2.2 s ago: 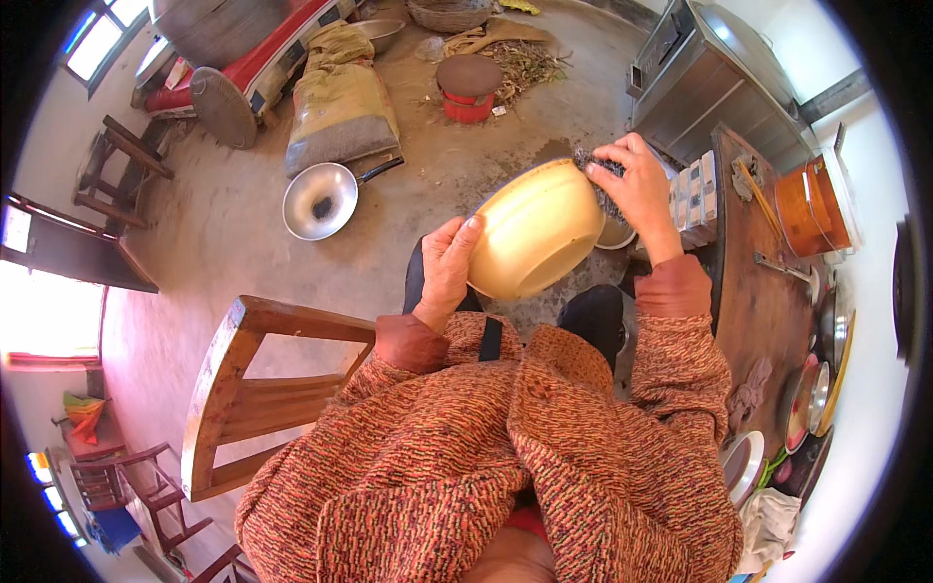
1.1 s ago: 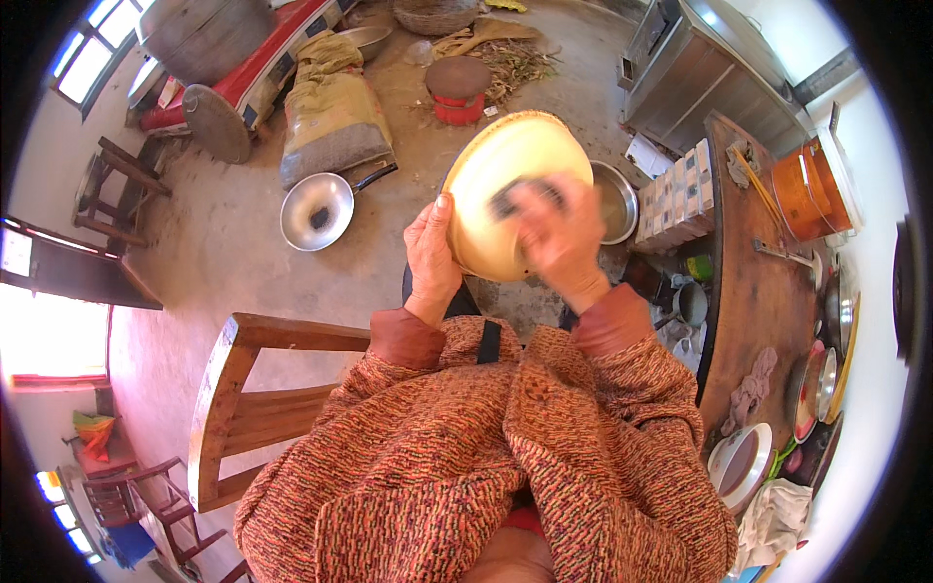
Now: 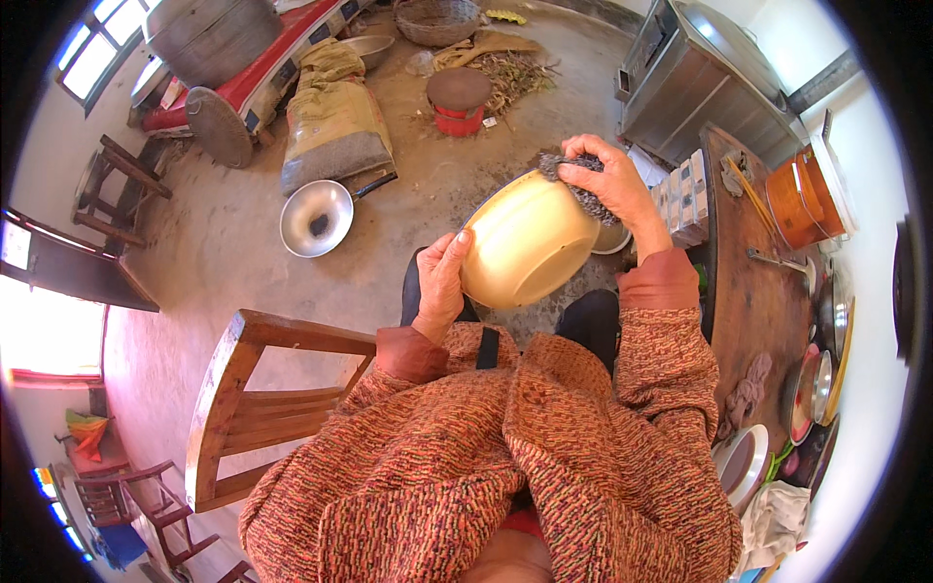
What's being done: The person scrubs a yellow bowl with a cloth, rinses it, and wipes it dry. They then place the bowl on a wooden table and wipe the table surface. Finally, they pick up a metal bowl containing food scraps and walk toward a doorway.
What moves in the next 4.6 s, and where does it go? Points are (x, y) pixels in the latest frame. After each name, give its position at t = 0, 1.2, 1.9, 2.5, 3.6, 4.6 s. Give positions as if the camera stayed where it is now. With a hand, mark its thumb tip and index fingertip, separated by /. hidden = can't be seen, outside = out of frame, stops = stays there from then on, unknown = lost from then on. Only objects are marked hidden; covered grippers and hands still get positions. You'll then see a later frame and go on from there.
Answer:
yellow enamel bowl: (531, 240) (538, 233) (528, 235) (531, 242) (511, 250) (513, 227)
steel wool scourer: (577, 181) (599, 180) (617, 206) (489, 218) hidden (612, 217)
left hand: (461, 232)/(475, 248) (475, 228)/(479, 255) (447, 225)/(459, 244) (467, 230)/(471, 250) (450, 237)/(464, 242) (422, 231)/(444, 223)
right hand: (564, 171)/(572, 161) (581, 169)/(588, 159) (604, 188)/(601, 170) (487, 222)/(495, 198) (501, 214)/(507, 201) (611, 185)/(614, 182)

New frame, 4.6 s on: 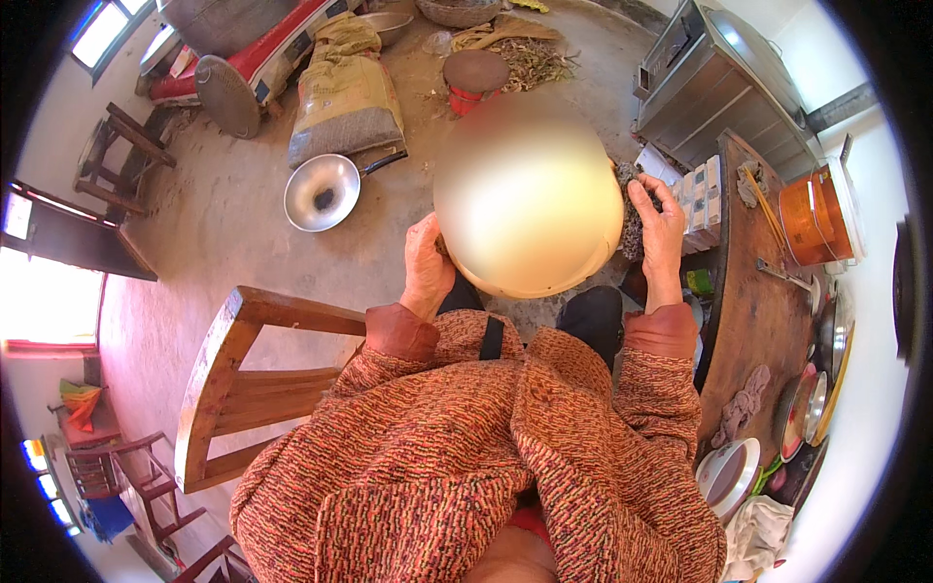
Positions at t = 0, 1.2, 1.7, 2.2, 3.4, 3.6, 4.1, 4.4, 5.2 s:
yellow enamel bowl: (531, 216) (517, 211) (515, 212) (500, 233) (506, 188) (507, 187) (517, 199) (528, 215) (541, 224)
steel wool scourer: (631, 216) hidden hidden hidden (567, 162) (518, 180) (513, 154) (572, 152) (623, 196)
left hand: (437, 212)/(459, 205) (472, 217)/(489, 205) (442, 203)/(503, 207) (463, 200)/(491, 201) (420, 190)/(445, 179) (418, 192)/(444, 181) (434, 195)/(459, 189) (439, 207)/(463, 206) (449, 197)/(466, 211)
right hand: (634, 183)/(637, 180) (497, 198)/(499, 185) (503, 211)/(508, 205) (522, 194)/(523, 183) (558, 179)/(566, 151) (524, 193)/(529, 162) (513, 173)/(523, 149) (565, 143)/(572, 135) (610, 181)/(616, 157)

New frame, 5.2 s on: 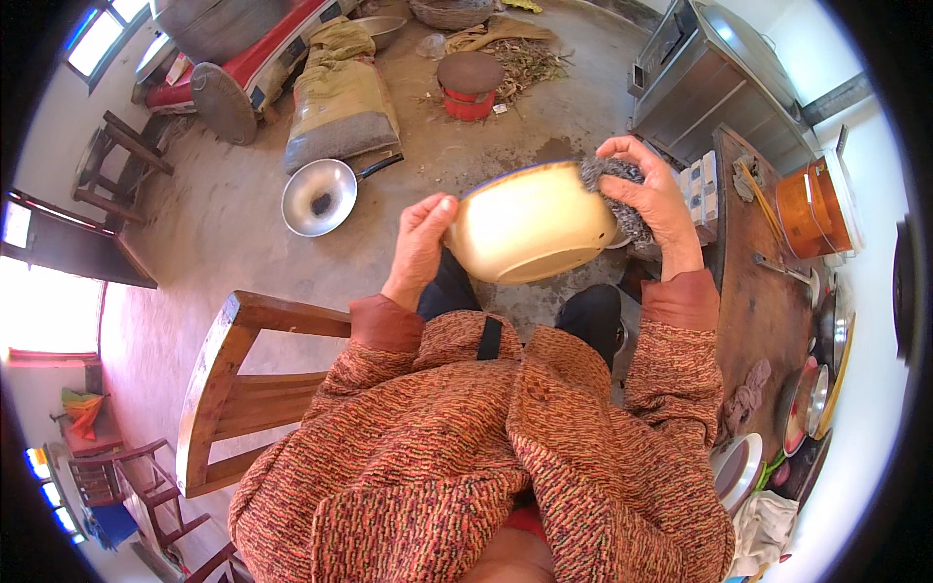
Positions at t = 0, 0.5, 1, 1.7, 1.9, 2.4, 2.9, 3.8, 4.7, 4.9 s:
yellow enamel bowl: (534, 223) (533, 226) (530, 229) (524, 219) (527, 212) (493, 166) (477, 194) (505, 190) (516, 197) (519, 195)
steel wool scourer: (615, 192) (595, 182) (596, 179) (573, 178) (503, 183) (556, 250) (750, 289) (796, 309) stops
bunch of wooden chopsticks: (760, 198) (760, 198) (760, 198) (760, 198) (760, 198) (760, 198) (760, 198) (758, 192) (802, 313) (789, 335)
left hand: (441, 198)/(458, 212) (462, 204)/(484, 215) (463, 213)/(484, 225) (450, 209)/(474, 212) (444, 206)/(468, 209) (388, 180)/(413, 167) (391, 193)/(410, 186) (438, 169)/(450, 172) (447, 173)/(462, 177) (448, 172)/(464, 175)
right hand: (602, 178)/(607, 153) (576, 175)/(585, 154) (579, 165)/(590, 155) (564, 177)/(570, 167) (509, 199)/(519, 189) (581, 209)/(565, 212) (778, 274)/(768, 273) (760, 209)/(765, 200) (799, 319)/(800, 318) (788, 338)/(790, 336)

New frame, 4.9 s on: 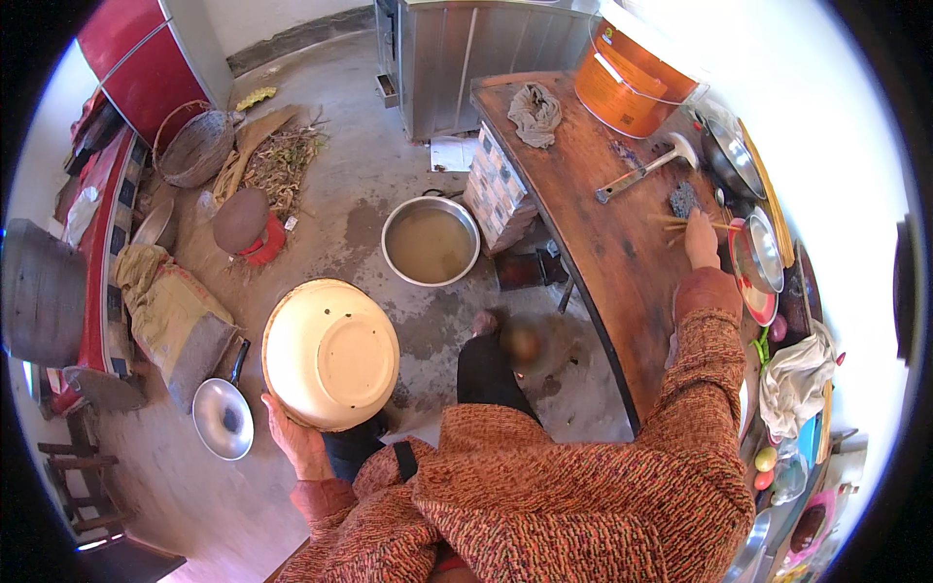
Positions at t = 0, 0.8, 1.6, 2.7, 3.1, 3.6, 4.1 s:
yellow enamel bowl: (331, 354) (332, 355) (337, 348) (341, 353) (342, 348) (328, 345) (313, 370)
bunch of wooden chopsticks: (692, 226) (676, 241) (684, 239) stops
grey cloth: (535, 114) (535, 114) (535, 114) (530, 103) (500, 79) (602, 139) hidden
left hand: (262, 398)/(278, 378) (266, 397)/(282, 380) (268, 385)/(286, 368) (282, 386)/(298, 372) (281, 378)/(298, 367) (268, 389)/(284, 372) (251, 424)/(266, 398)
right hand: (693, 219)/(693, 216) (688, 217)/(687, 215) (551, 240)/(560, 219) (519, 122)/(534, 96) (512, 100)/(500, 89) (583, 143)/(589, 142) (506, 222)/(486, 211)

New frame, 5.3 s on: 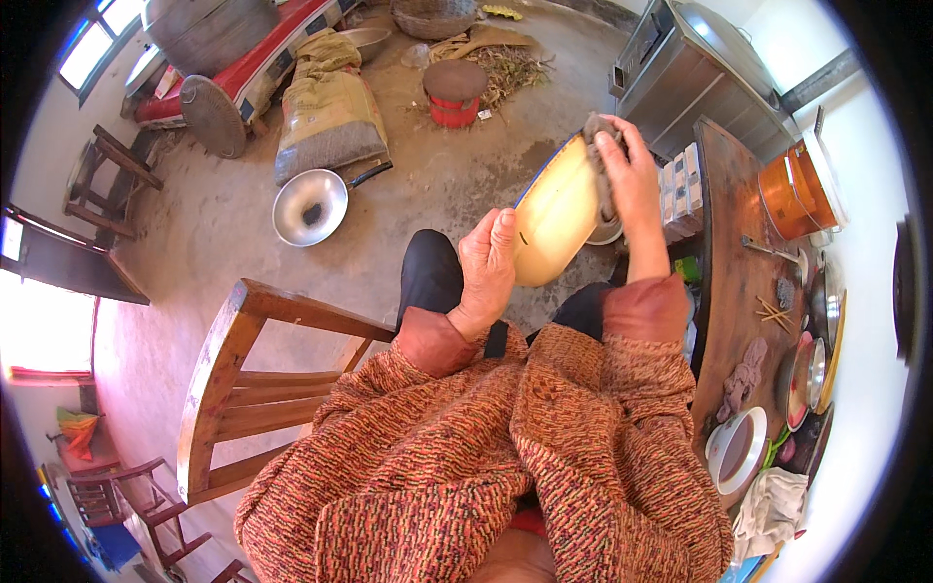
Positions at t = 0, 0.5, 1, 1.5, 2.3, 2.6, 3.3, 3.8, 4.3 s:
yellow enamel bowl: (555, 211) (561, 169) (568, 209) (561, 221) (541, 209) (557, 202) (546, 206) (559, 217) (569, 175)
grey cloth: (601, 160) (553, 192) (634, 184) (622, 178) (600, 162) (623, 175) (621, 172) (633, 183) (564, 186)
left hand: (506, 212)/(517, 234) (491, 200)/(512, 210) (506, 224)/(506, 246) (501, 206)/(493, 229) (491, 214)/(491, 237) (483, 217)/(485, 240) (477, 219)/(479, 242) (496, 215)/(488, 234) (487, 212)/(489, 233)
right hand: (599, 136)/(602, 122) (528, 219)/(532, 198) (629, 144)/(616, 133) (606, 171)/(615, 150) (583, 147)/(603, 131) (619, 136)/(614, 135) (604, 140)/(607, 123) (613, 161)/(614, 149) (505, 224)/(507, 197)

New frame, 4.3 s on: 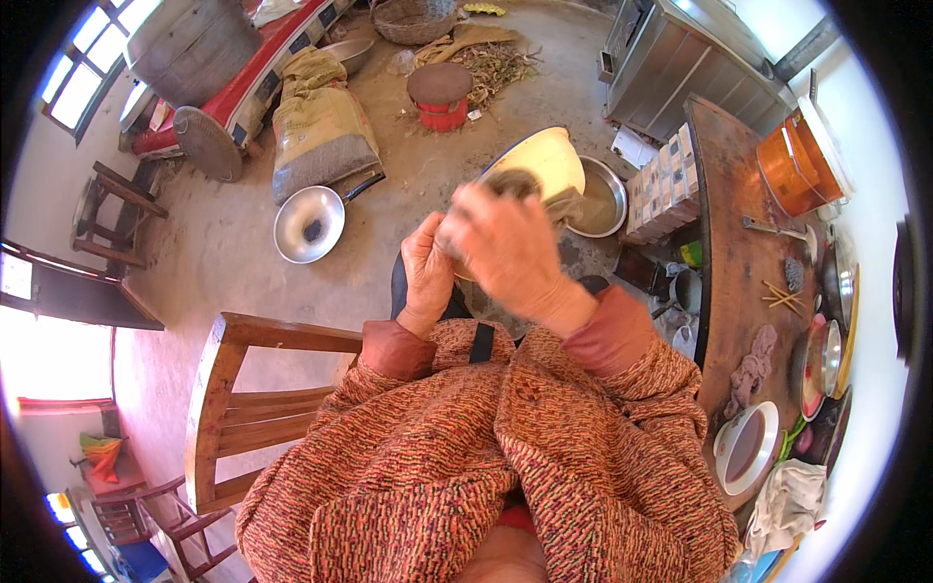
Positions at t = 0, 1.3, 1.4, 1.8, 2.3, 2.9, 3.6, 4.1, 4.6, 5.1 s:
yellow enamel bowl: (536, 175) (532, 219) (531, 223) (536, 163) (498, 194) (491, 204) (497, 220) (518, 236) (523, 207) (494, 218)
grey cloth: (519, 191) (621, 164) (598, 161) (509, 174) (592, 186) (571, 148) (596, 192) (591, 192) (534, 179) (566, 168)
left hand: (453, 223)/(459, 243) (454, 229)/(470, 237) (462, 227)/(471, 245) (442, 221)/(454, 234) (403, 219)/(426, 228) (409, 224)/(423, 240) (399, 231)/(422, 239) (446, 228)/(455, 246) (439, 223)/(457, 234) (412, 231)/(436, 232)
right hand: (469, 235)/(466, 208) (598, 147)/(599, 141) (575, 153)/(584, 138) (451, 226)/(446, 200) (583, 126)/(579, 121) (560, 146)/(569, 138) (584, 159)/(577, 154) (561, 194)/(578, 168) (462, 224)/(475, 195) (545, 152)/(557, 131)

